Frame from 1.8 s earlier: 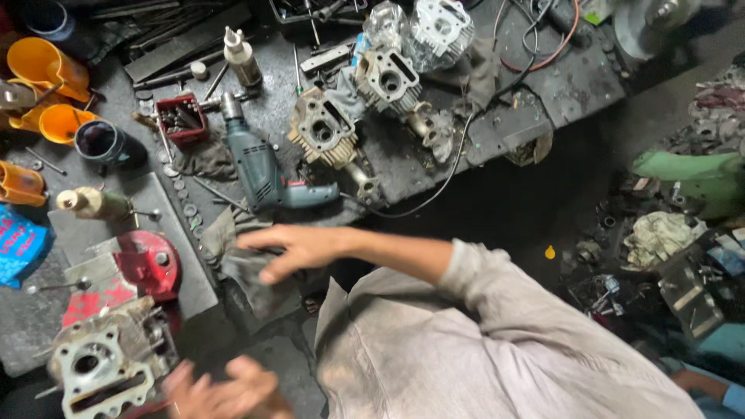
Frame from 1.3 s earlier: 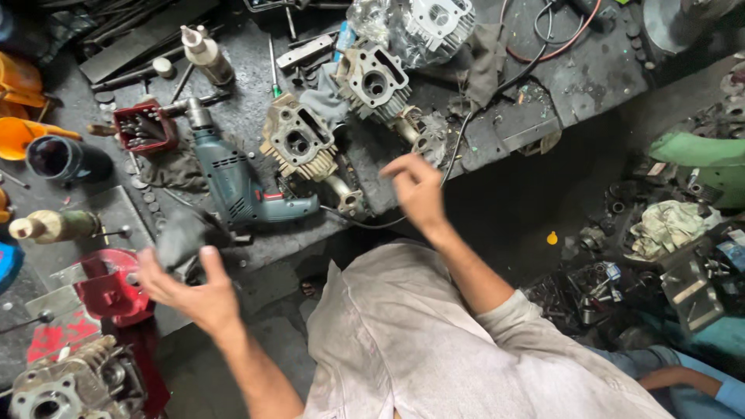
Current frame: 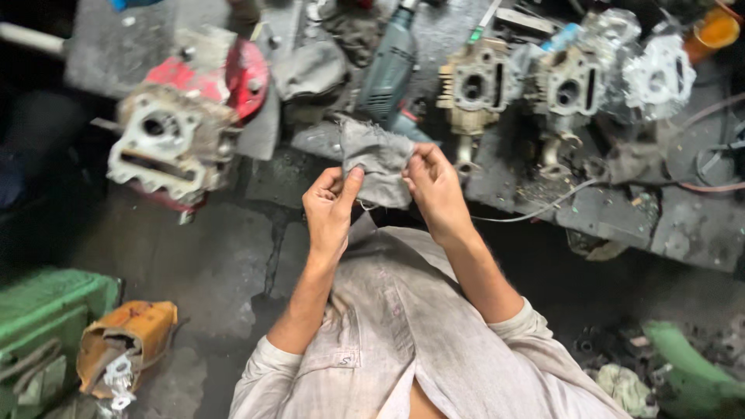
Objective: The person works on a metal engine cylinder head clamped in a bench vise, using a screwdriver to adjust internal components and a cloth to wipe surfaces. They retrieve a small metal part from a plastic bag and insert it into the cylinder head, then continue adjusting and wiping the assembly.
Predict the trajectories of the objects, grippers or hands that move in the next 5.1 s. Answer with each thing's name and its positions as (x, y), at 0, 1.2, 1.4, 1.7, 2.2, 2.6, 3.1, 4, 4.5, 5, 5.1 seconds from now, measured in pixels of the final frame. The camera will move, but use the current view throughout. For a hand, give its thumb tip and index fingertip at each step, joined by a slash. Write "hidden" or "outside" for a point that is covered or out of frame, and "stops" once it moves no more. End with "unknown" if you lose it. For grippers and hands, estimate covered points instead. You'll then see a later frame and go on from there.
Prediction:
frayed grey rag: (375, 161) (216, 129) (229, 104) (204, 140) (173, 129) (217, 129) (264, 130) (200, 138) (217, 147) (289, 111) (289, 111)
left hand: (359, 174)/(360, 180) (293, 184)/(308, 170) (283, 188)/(297, 172) (273, 186)/(290, 174) (275, 212)/(294, 208) (275, 211)/(294, 206) (229, 216)/(244, 206) (211, 227)/(227, 216) (210, 214)/(235, 208) (163, 225)/(117, 209) (174, 200)/(154, 195)
right hand: (411, 160)/(406, 153) (208, 150)/(191, 142) (222, 118)/(197, 119) (221, 156)/(190, 151) (188, 169)/(169, 168) (189, 170)/(190, 161) (237, 130)/(218, 119) (175, 139)/(152, 140) (192, 146)/(213, 139) (220, 190)/(203, 122) (200, 224)/(168, 127)

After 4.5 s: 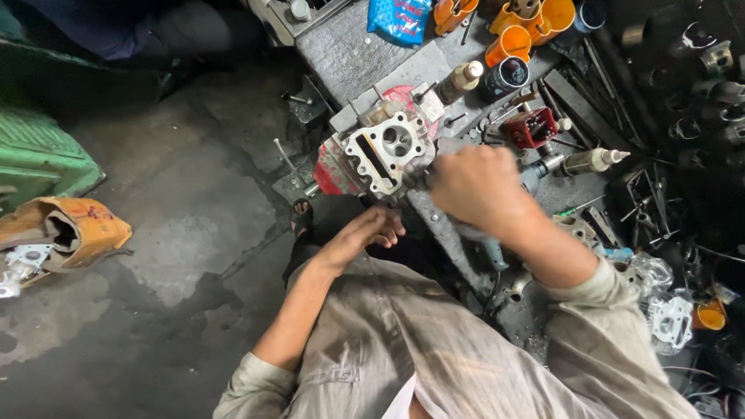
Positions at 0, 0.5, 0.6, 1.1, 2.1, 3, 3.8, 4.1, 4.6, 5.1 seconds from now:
grey metal cylinder head with studs: (389, 151) (389, 151) (389, 151) (389, 159) (503, 229) (454, 230) (459, 196) (453, 180) (423, 152) (430, 159)
frayed grey rag: (428, 177) (480, 187) stops
steel vise handle rod: (290, 163) (290, 163) (297, 184) (333, 236) hidden hidden hidden hidden (369, 238) (369, 238)
left hand: (378, 217)/(394, 223) (297, 189)/(280, 154) (307, 171)/(296, 156) (340, 241)/(353, 246) (446, 269)/(418, 172) (400, 260)/(386, 178) (395, 240)/(386, 158) (389, 222)/(388, 137) (360, 162)/(386, 120) (372, 170)/(379, 134)
right hand: (441, 173)/(449, 176) (425, 213)/(454, 161) (388, 225)/(444, 152) (366, 202)/(433, 161) (461, 280)/(531, 211) (438, 315)/(505, 215) (416, 289)/(491, 209) (409, 276)/(488, 204) (381, 213)/(446, 167) (382, 213)/(467, 184)

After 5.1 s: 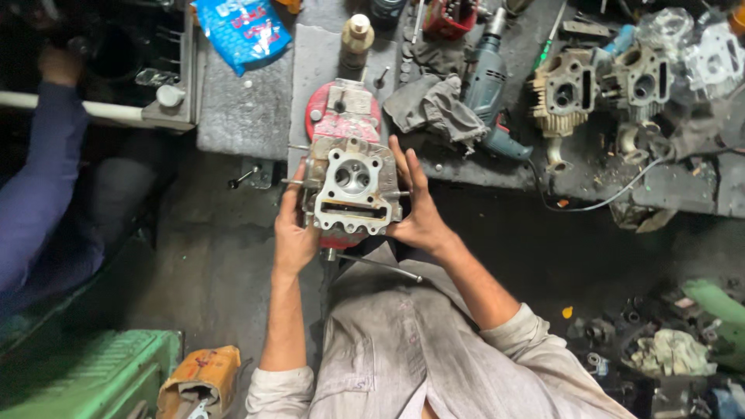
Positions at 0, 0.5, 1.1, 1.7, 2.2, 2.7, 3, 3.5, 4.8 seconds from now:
grey metal cylinder head with studs: (352, 186) (357, 152) stops
steel vise handle rod: (380, 265) (380, 265) (328, 210) (439, 266) stops
translucent white plastic carrier bag: hidden hidden hidden hidden hidden hidden (407, 142) (511, 304) (547, 258)
left hand: (326, 201)/(303, 165) (329, 238)/(311, 242) (319, 194)/(314, 195) (378, 286)/(368, 276) (375, 271)/(371, 260) (357, 57)/(334, 33) (391, 189)/(400, 178) (521, 332)/(516, 278) (494, 256)/(487, 253)
right hand: (366, 229)/(409, 150) (436, 217)/(446, 180) (494, 320)/(490, 302) (472, 345)/(465, 344) (476, 326)/(471, 324) (455, 326)/(450, 325) (441, 331)/(435, 327) (522, 354)/(536, 300) (622, 274)/(619, 273)

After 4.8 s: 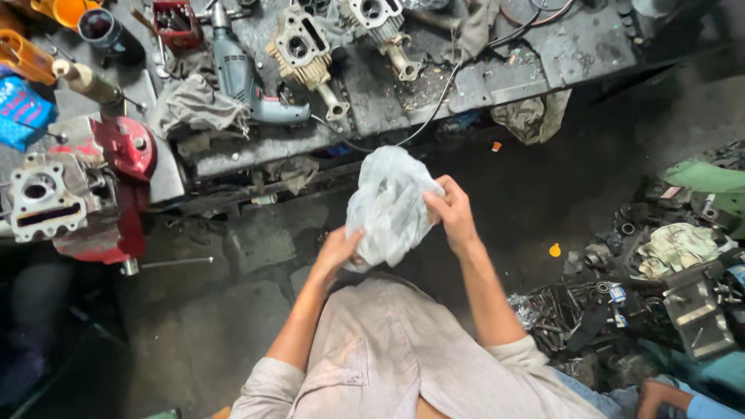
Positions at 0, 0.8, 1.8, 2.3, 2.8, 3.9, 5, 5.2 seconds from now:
translucent white plastic carrier bag: (389, 207) (384, 268) (393, 146) (416, 60) outside (401, 10) (421, 78) (426, 75)
shiny silver cylinder head: hidden hidden outside outside outside outside (440, 145) (447, 132)
left hand: (362, 228)/(364, 229) (347, 255)/(346, 253) (329, 161)/(319, 106) (356, 84)/(324, 7) (405, 27)/outside outside (415, 19)/(430, 17) (407, 28)/(422, 27)
right hand: (426, 189)/(429, 190) (423, 260)/(424, 258) (503, 123)/(498, 126) (533, 41)/(525, 38) outside outside (446, 100)/(443, 100) (450, 89)/(455, 86)

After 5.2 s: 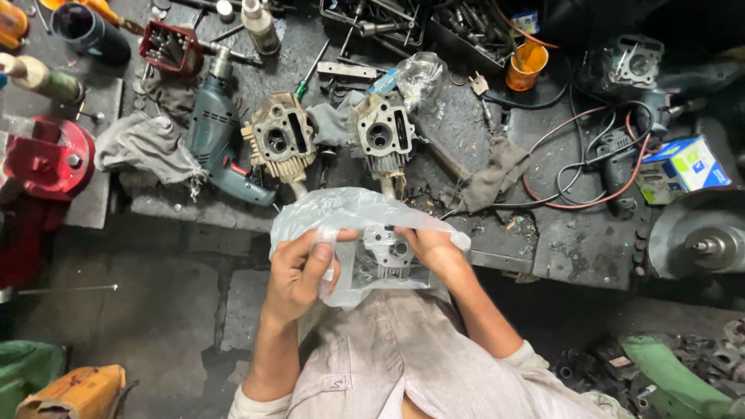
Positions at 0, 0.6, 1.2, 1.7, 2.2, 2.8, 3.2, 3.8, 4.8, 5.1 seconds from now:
translucent white plastic carrier bag: (363, 239) (369, 253) (357, 254) (357, 249) (346, 246) (358, 242) (363, 254) (371, 244) (381, 249) (376, 256)
shiny silver cylinder head: (390, 253) (404, 249) (398, 249) (394, 244) (383, 242) (399, 238) (410, 253) (398, 246) (418, 252) hidden
small clear packet of metal parts: (420, 79) (420, 75) (423, 80) (435, 79) (507, 132) (389, 246) hidden hidden hidden hidden
left hand: (326, 246)/(350, 236) (334, 278)/(359, 268) (322, 277)/(346, 271) (322, 275)/(344, 264) (294, 240)/(316, 225) (371, 265)/(366, 261) (381, 296)/(397, 270) (349, 275)/(365, 242) (412, 307)/(422, 266) (446, 304)/(432, 266)
right hand: (398, 232)/(407, 225) (427, 72)/(418, 102) (420, 96)/(416, 111) (436, 98)/(434, 109) (509, 181)/(491, 182) (406, 264)/(408, 270) (356, 243)/(341, 234) (367, 218)/(357, 209) (441, 320)/(439, 298) (434, 306)/(441, 280)

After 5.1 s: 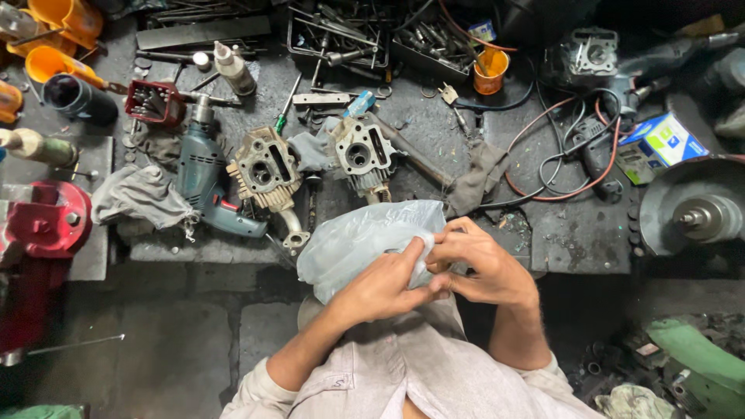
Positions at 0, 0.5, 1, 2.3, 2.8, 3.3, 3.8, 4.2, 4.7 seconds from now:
translucent white plastic carrier bag: (370, 247) (371, 250) (359, 251) (510, 133) (474, 95) (485, 90) (480, 103) (464, 85) (464, 85)
left hand: (443, 286)/(427, 252) (483, 309)/(484, 258) (450, 316)/(462, 267) (279, 274)/(280, 248) (286, 271)/(282, 246) (299, 265)/(294, 241) (325, 255)/(321, 230) (342, 273)/(335, 252) (285, 292)/(281, 276)
right hand: (431, 288)/(434, 263) (403, 259)/(402, 226) (397, 228)/(385, 242) (691, 1)/(616, 57) outside/(525, 26) (543, 2)/(536, 19) (529, 102)/(602, 77) (376, 184)/(383, 168) (291, 258)/(277, 248)

